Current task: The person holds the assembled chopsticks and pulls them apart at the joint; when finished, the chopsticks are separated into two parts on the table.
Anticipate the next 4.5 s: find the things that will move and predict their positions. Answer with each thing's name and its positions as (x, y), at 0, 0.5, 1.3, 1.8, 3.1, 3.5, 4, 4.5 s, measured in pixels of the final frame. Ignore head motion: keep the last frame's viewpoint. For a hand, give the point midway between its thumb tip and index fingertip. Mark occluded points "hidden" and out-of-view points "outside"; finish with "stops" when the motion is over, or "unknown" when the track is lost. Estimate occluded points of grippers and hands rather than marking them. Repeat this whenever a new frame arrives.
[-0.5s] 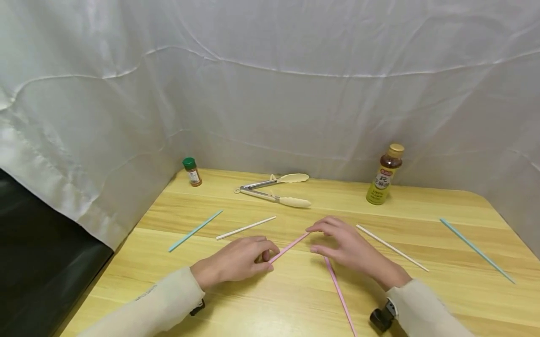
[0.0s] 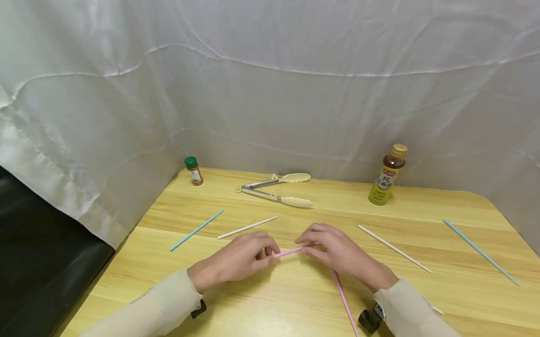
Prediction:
pink chopstick handle half: (275, 256) (280, 264) (300, 271) (283, 255) (286, 230) stops
pink chopstick tip half: (300, 249) (310, 267) (334, 278) (373, 268) (353, 240) stops
pink chopstick handle half: (337, 279) (337, 279) (337, 279) (337, 279) (337, 279) (337, 279) (337, 279) (335, 267)
left hand: (277, 257) (285, 264) (313, 280) (294, 263) (291, 233) (291, 233) (318, 246) (338, 271)
right hand: (300, 248) (309, 269) (328, 283) (367, 271) (352, 240) stops

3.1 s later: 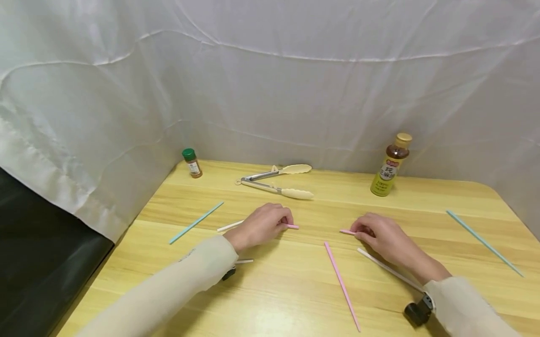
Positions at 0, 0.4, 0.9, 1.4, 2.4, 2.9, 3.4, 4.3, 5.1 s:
pink chopstick handle half: (333, 262) (333, 262) (333, 262) (335, 263) (314, 249) (311, 261) (314, 265) (318, 268) (316, 269)
pink chopstick tip half: (351, 307) (351, 307) (351, 307) (352, 307) (343, 261) (341, 268) (343, 271) (339, 272) (336, 273)
left hand: (292, 226) (291, 226) (319, 239) (339, 264) (315, 250) (315, 263) (320, 269) (317, 272) (322, 275)
right hand: (353, 233) (352, 235) (352, 234) (354, 234) (341, 255) (337, 270) (334, 273) (339, 276) (327, 275)

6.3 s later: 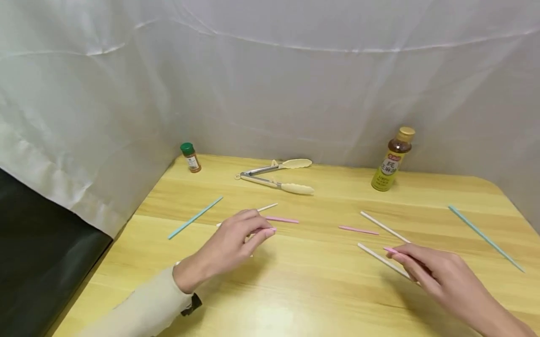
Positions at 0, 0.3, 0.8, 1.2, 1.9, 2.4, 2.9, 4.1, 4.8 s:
pink chopstick handle half: (263, 230) (261, 226) (264, 225) (274, 227) (281, 230) (284, 231) (282, 231) hidden (287, 232)
pink chopstick tip half: (397, 254) (398, 245) (374, 241) (359, 236) (355, 239) stops
white chopstick handle half: (376, 256) (376, 256) (376, 256) (376, 256) (376, 256) (376, 256) (376, 256) (343, 257) (313, 259)
white chopstick tip half: (407, 276) (407, 276) (407, 276) (407, 276) (407, 276) (407, 276) (407, 276) (379, 269) (350, 269)
left hand: (276, 235) (269, 226) (272, 226) (279, 229) (284, 231) (287, 232) (287, 232) (306, 237) (320, 263)
right hand: (387, 252) (391, 245) (369, 240) (357, 234) (355, 238) (355, 239) (379, 250) (371, 267) (337, 263)

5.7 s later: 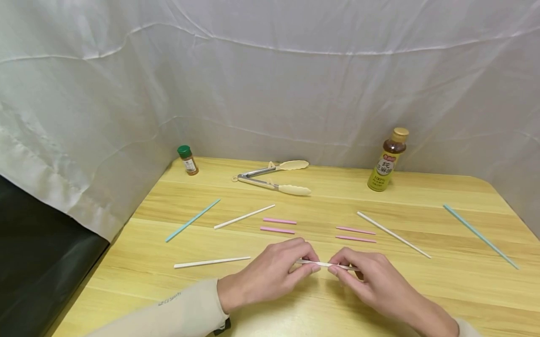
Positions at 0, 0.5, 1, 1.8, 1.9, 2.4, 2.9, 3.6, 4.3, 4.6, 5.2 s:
white chopstick handle half: (308, 262) (275, 240) (279, 235) stops
white chopstick tip half: (344, 267) (378, 255) (365, 252) (355, 249) (355, 248) (353, 249) (353, 249) (355, 249) (358, 246) stops
white chopstick handle half: (192, 264) (192, 264) hidden hidden hidden hidden hidden (209, 261) (228, 259) (256, 264) (293, 267)
white chopstick tip half: (231, 259) (231, 259) (231, 259) (231, 259) (231, 259) (231, 259) (231, 259) (235, 259) (256, 257) (287, 265) (328, 269)
left hand: (319, 268) (286, 244) (283, 237) (284, 240) (284, 240) (284, 241) (262, 245) (229, 262) (246, 260) (275, 266) (310, 270)
right hand: (332, 270) (368, 256) (362, 254) (354, 249) (353, 249) (352, 250) (352, 250) (352, 250) (350, 249) (335, 258) (331, 272)

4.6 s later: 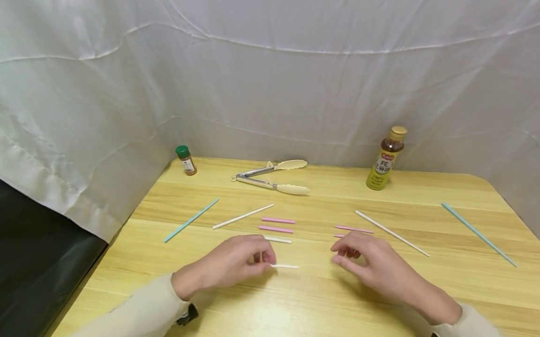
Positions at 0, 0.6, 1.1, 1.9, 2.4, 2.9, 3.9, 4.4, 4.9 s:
white chopstick handle half: (253, 264) (297, 266) (295, 261) (314, 260) (318, 260) (278, 228) (277, 241) (281, 244) (282, 244)
white chopstick tip half: (283, 266) (320, 270) (330, 265) (341, 266) (341, 268) (387, 252) (356, 257) stops
left hand: (274, 266) (309, 269) (304, 263) (319, 265) (318, 267) (277, 241) (275, 247) stops
right hand: (333, 257) (329, 271) (339, 268) (335, 269) (338, 272) (381, 257) (354, 258) stops

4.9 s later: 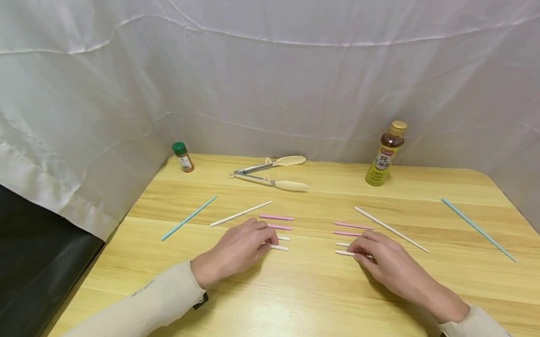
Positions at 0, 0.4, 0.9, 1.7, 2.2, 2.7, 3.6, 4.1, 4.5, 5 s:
white chopstick handle half: (372, 218) (372, 218) (373, 218) (360, 216) (307, 247) (307, 254) (306, 256) (307, 258) (306, 260) (268, 238)
white chopstick tip half: (410, 241) (406, 237) (401, 234) (393, 230) (339, 253) (332, 261) (340, 261) (341, 264) (340, 268) (387, 255)
left hand: (274, 247) (273, 248) (273, 247) (274, 241) (297, 239) (305, 252) (315, 259) (315, 263) (312, 262) (273, 241)
right hand: (354, 254) (365, 241) (394, 231) (387, 230) (345, 253) (328, 259) (328, 262) (330, 265) (334, 266) (378, 255)

